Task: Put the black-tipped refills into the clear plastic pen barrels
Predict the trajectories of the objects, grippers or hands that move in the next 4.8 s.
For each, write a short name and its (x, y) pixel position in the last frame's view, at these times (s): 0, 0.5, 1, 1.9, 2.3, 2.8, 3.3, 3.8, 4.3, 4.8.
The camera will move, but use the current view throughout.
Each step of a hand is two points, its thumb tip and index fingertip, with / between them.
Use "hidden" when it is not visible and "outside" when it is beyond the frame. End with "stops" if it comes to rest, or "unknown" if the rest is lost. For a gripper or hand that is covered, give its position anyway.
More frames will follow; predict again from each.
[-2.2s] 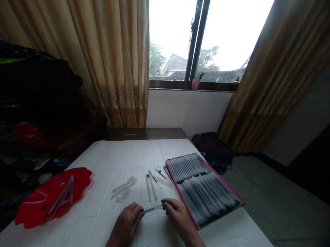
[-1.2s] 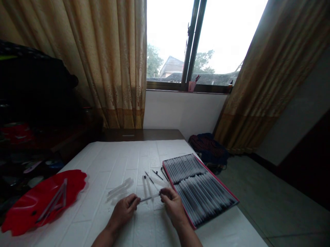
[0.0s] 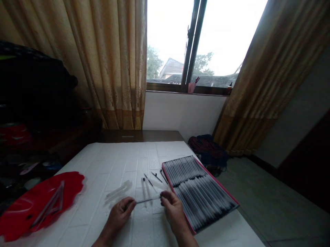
clear plastic pen barrel: (148, 200) (148, 201) (145, 196) (135, 194) (133, 189) (146, 200) (150, 201) (148, 209) (156, 192) (155, 190)
black pen refill: hidden hidden hidden (153, 192) (156, 185) (153, 189) stops
translucent pen cap: hidden hidden hidden hidden hidden hidden hidden (136, 218) (113, 204) (113, 202)
left hand: (136, 202)/(135, 206) (136, 203)/(135, 210) (134, 201)/(134, 211) (126, 196)/(126, 196) (122, 194)/(121, 193) (137, 205)/(139, 201) (141, 212)/(143, 206) (138, 215)/(139, 230) (112, 214)/(115, 207) (108, 210)/(113, 204)
right hand: (161, 198)/(161, 194) (160, 198)/(162, 194) (161, 196)/(162, 195) (171, 191)/(169, 191) (170, 193)/(169, 192) (158, 196)/(157, 195) (161, 189)/(160, 193) (163, 190)/(160, 197) (160, 196)/(160, 194) (160, 199)/(157, 194)

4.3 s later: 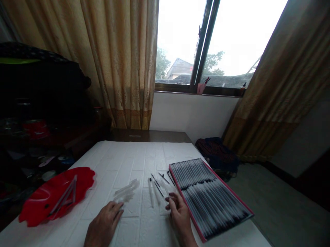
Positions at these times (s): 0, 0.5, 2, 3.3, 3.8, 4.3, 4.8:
clear plastic pen barrel: (164, 193) (163, 191) (168, 200) stops
left hand: (121, 211)/(124, 205) (117, 207)/(121, 201) (116, 207)/(120, 201) (137, 224)/(138, 220) (138, 216)/(136, 223) (136, 216)/(135, 223) (137, 219)/(137, 212)
right hand: (168, 197)/(168, 196) (168, 201)/(164, 196) (208, 210)/(205, 210) (166, 214)/(166, 224) (167, 216)/(165, 218) (167, 216)/(166, 214) (168, 214)/(166, 213)

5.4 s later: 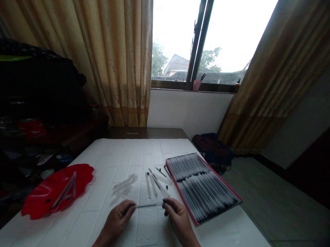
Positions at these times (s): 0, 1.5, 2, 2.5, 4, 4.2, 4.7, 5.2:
clear plastic pen barrel: (149, 205) (147, 205) (123, 190) (138, 201) (143, 210) (155, 201) (161, 195) (162, 195)
black pen refill: hidden hidden (160, 189) (170, 189) stops
translucent pen cap: hidden hidden hidden hidden (132, 206) (123, 194) (122, 195) (119, 195)
left hand: (136, 208)/(136, 207) (132, 204)/(127, 218) (112, 194)/(113, 202) (124, 199)/(125, 206) (132, 200)/(125, 212) (128, 193)/(123, 206) (121, 200)/(122, 195) (115, 202)/(117, 194)
right hand: (164, 204)/(163, 201) (163, 201)/(164, 205) (175, 196)/(177, 197) (169, 199)/(171, 201) (155, 211)/(152, 215) (161, 208)/(156, 207) (168, 201)/(167, 197) (168, 199)/(167, 195)

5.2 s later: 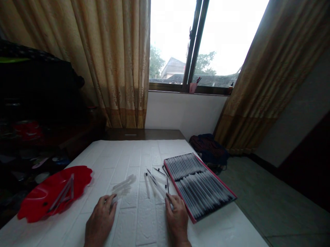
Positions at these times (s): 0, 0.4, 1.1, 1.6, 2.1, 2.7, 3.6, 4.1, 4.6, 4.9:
clear plastic pen barrel: hidden hidden hidden hidden (151, 207) (141, 204) (143, 209) stops
left hand: (114, 203)/(116, 195) (113, 203)/(115, 196) (112, 203)/(114, 197) (112, 203)/(114, 197) (114, 206)/(118, 200) (127, 212)/(129, 204) (130, 215)/(132, 211) (130, 215)/(131, 209) (130, 216)/(131, 208) (130, 216)/(132, 211)
right hand: (167, 198)/(166, 194) (167, 200)/(165, 195) (195, 198)/(192, 196) (196, 198)/(193, 197) (162, 211)/(156, 210) (161, 197)/(156, 201) (157, 206)/(158, 206) (159, 204)/(159, 206) (159, 204)/(160, 203) (160, 204)/(159, 203)

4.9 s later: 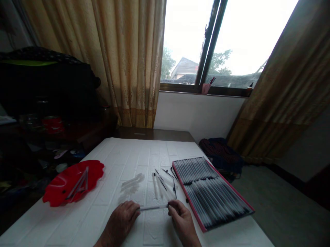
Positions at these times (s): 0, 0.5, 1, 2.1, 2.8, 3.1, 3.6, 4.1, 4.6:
clear plastic pen barrel: (153, 207) (153, 207) (153, 207) (148, 205) (147, 204) (139, 188) (143, 196) (147, 205) (150, 207)
black pen refill: hidden hidden hidden hidden (164, 202) (173, 188) (168, 191) (166, 188) (166, 188)
left hand: (139, 213)/(140, 209) (139, 212)/(140, 207) (138, 212)/(140, 208) (135, 203)/(132, 219) (135, 202)/(132, 215) (126, 195)/(127, 195) (129, 198)/(130, 198) (136, 207)/(136, 203) (139, 214)/(141, 212)
right hand: (168, 206)/(168, 205) (168, 205)/(168, 204) (168, 205)/(168, 204) (178, 200)/(179, 194) (179, 200)/(179, 200) (189, 199)/(191, 200) (178, 199)/(179, 198) (159, 198)/(157, 203) (162, 200)/(159, 205)

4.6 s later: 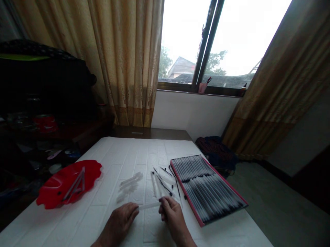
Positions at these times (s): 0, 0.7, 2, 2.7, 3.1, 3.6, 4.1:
clear plastic pen barrel: (149, 205) (168, 192) (170, 200) (170, 200) (170, 200) hidden hidden
clear pen with black tip: hidden hidden hidden (216, 199) (178, 185) (150, 199) (150, 202)
translucent pen cap: (138, 207) (130, 190) (130, 188) hidden hidden hidden hidden
left hand: (138, 212)/(140, 210) (131, 197)/(131, 192) (124, 197)/(126, 191) (124, 198)/(125, 191) (129, 201)/(131, 192) (137, 208)/(138, 200) (138, 207)/(139, 202)
right hand: (161, 197)/(158, 203) (174, 197)/(173, 192) (184, 198)/(179, 194) (218, 201)/(217, 199) (191, 197)/(186, 192) (165, 196)/(163, 194) (165, 198)/(162, 204)

